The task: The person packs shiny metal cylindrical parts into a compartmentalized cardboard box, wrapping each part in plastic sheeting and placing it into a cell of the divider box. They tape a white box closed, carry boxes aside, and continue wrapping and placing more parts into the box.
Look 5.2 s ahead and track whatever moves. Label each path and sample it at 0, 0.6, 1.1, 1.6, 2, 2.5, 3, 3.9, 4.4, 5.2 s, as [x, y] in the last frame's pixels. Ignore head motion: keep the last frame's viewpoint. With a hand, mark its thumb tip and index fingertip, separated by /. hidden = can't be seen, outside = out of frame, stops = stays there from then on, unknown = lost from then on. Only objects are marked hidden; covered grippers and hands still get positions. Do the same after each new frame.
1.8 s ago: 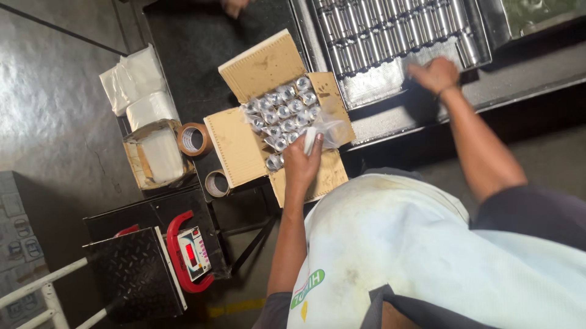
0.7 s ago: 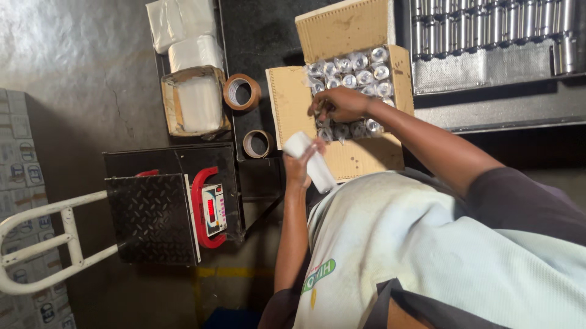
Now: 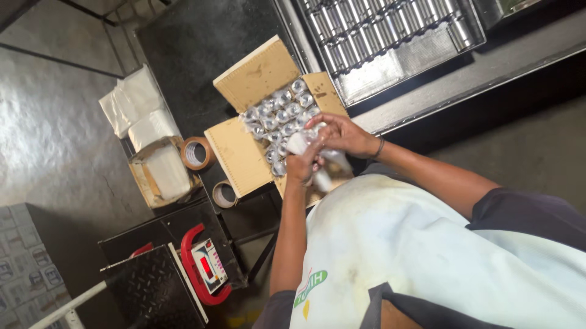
folded bundle of plastic bags: [308, 160] [284, 166] [286, 157] [292, 185] [272, 200] [280, 204] [299, 177] [278, 169] [321, 156] [280, 208]
shiny metal cylinder: hidden [363, 77] [335, 139] [318, 167] [306, 177] [271, 129] hidden hidden hidden hidden
shiny metal cylinder: hidden hidden hidden hidden hidden [337, 65] [337, 65] [337, 62] [299, 148] [342, 142]
clear plastic bag: [330, 154] [300, 150] [301, 142] [319, 171] [303, 180] [270, 129] hidden hidden hidden hidden
clear plastic bag: hidden hidden hidden hidden hidden hidden [283, 154] [292, 146] [295, 147] [342, 142]
left hand: [314, 141]/[315, 143] [293, 156]/[292, 159] [296, 152]/[298, 151] [291, 161]/[297, 163] [272, 174]/[274, 177] [268, 190]/[272, 179] [282, 168]/[279, 155] [286, 161]/[287, 167] [319, 157]/[320, 151] [283, 187]/[288, 191]
right hand: [319, 149]/[308, 128] [363, 93]/[365, 67] [349, 125]/[342, 138] [311, 156]/[306, 158] [307, 169]/[300, 169] [277, 140]/[276, 130] [288, 160]/[291, 154] [333, 70]/[347, 69] [327, 149]/[317, 139] [348, 157]/[340, 141]

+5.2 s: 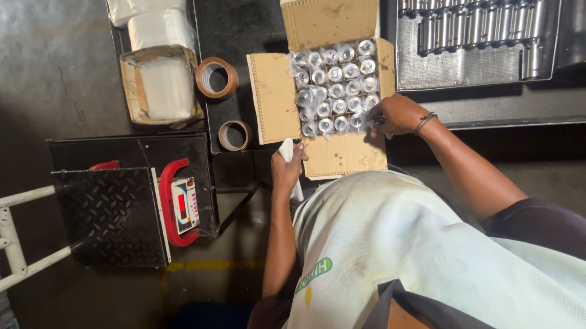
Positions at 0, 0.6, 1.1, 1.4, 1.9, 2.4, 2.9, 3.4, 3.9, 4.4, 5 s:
folded bundle of plastic bags: [289, 164] [282, 116] [281, 100] [286, 94] [288, 124] [285, 122] [275, 142] [295, 160] stops
left hand: [301, 144]/[303, 150] [306, 102]/[292, 101] [309, 98]/[290, 95] [306, 93]/[291, 96] [311, 136]/[287, 121] [310, 128]/[290, 119] [292, 133]/[284, 137] [305, 162]/[299, 153] [299, 157]/[310, 142] [302, 154]/[309, 142] [297, 158]/[307, 144]
right hand: [375, 137]/[372, 118] [382, 121]/[370, 117] [373, 127]/[367, 120] [353, 84]/[358, 81] [345, 141]/[353, 122] [301, 114]/[304, 84] [288, 115]/[292, 79] [334, 92]/[340, 63] [340, 58]/[345, 41] [320, 82]/[332, 74] [293, 92]/[306, 89]

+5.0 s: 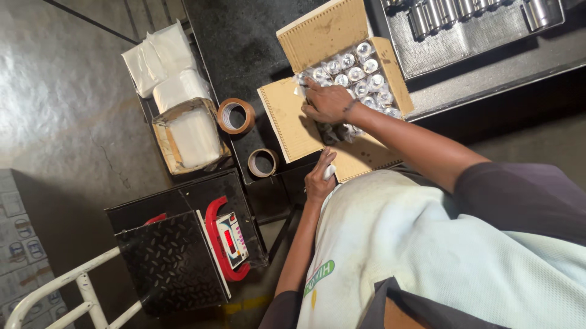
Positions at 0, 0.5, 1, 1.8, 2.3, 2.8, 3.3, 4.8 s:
right hand: [308, 109]/[318, 103] [326, 93]/[336, 78] [347, 77]/[355, 66] [333, 109]/[343, 96] [313, 122]/[319, 110] [326, 129]/[334, 121] [349, 119]/[358, 112] [330, 157]/[336, 145]

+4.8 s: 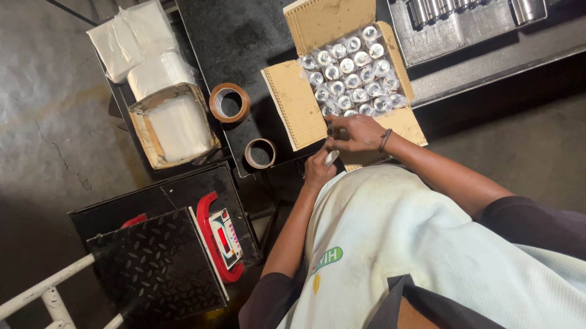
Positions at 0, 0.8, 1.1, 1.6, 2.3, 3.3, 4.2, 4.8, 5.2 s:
white cardboard box of metal parts: [353, 78] [353, 78] [350, 81] [331, 112] [329, 124] [339, 119] [337, 122] stops
folded bundle of plastic bags: [331, 158] [330, 164] [328, 149] [289, 152] [301, 136] [349, 136] [305, 161] [316, 157] [314, 157]
thin brown tape roll: [260, 154] [260, 154] [260, 154] [260, 154] [260, 154] [260, 152] [346, 120] [328, 85] [323, 75]
left hand: [333, 157]/[335, 141] [334, 163]/[339, 142] [341, 148]/[335, 129] [305, 142]/[286, 138] [307, 137]/[291, 110] [347, 144]/[340, 122] [343, 141]/[339, 138] [352, 136]/[330, 135] [347, 134]/[324, 135]
right hand: [331, 146]/[336, 134] [378, 130]/[384, 125] [412, 91]/[400, 95] [365, 134]/[374, 134] [344, 171]/[337, 123] [269, 167]/[268, 163] [356, 134]/[353, 128] [327, 93]/[329, 80] [314, 85]/[308, 70]

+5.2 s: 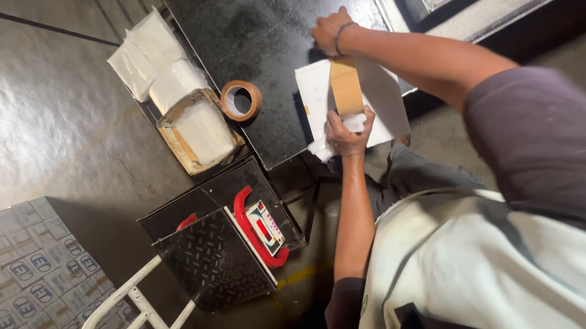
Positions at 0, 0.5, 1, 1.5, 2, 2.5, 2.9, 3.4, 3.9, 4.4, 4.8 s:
white cardboard box of metal parts: [353, 102] [352, 99] [353, 98] [353, 98] [360, 97] [317, 146] [231, 251] [226, 255] [223, 249] [398, 247] outside
folded bundle of plastic bags: [335, 137] [348, 169] [364, 169] [319, 218] [355, 164] [343, 202] [280, 275] [280, 297] [254, 296] [444, 232] outside
thin brown tape roll: [331, 44] [330, 91] [329, 136] [327, 178] [274, 142] stops
left hand: [367, 105]/[342, 111] [371, 132]/[359, 132] [369, 143]/[364, 141] [315, 192]/[318, 193] [325, 141]/[335, 137] [347, 195]/[345, 188] [269, 277]/[274, 267] [257, 298]/[260, 295] [240, 290]/[238, 286] [427, 240]/[415, 226] outside
right hand: [324, 58]/[315, 42] [304, 84]/[314, 64] [358, 141]/[357, 146] [323, 185]/[321, 172] [378, 50]/[378, 37] [289, 71]/[279, 90] [172, 214]/[176, 219] [186, 209]/[189, 205] [172, 227]/[182, 233] [358, 290]/[370, 288] outside

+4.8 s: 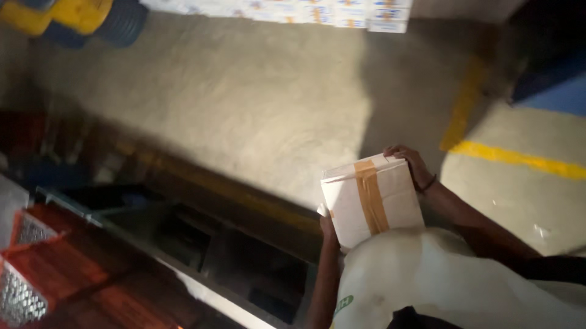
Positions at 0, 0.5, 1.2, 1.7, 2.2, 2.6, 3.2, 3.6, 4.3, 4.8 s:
white cardboard box of metal parts: [372, 199] [335, 84] outside outside outside hidden hidden hidden hidden hidden
folded bundle of plastic bags: [322, 211] [310, 132] [305, 77] [301, 38] [482, 161] [545, 214] [541, 262] outside outside outside
left hand: [320, 194]/[333, 195] [310, 122]/[326, 117] outside [299, 12]/[299, 19] [474, 143]/[476, 148] [517, 211]/[525, 205] [525, 266]/[528, 261] outside outside outside
right hand: [392, 149]/[383, 151] [328, 29]/[321, 39] outside outside [399, 53]/[390, 59] [393, 163]/[395, 164] outside outside outside outside

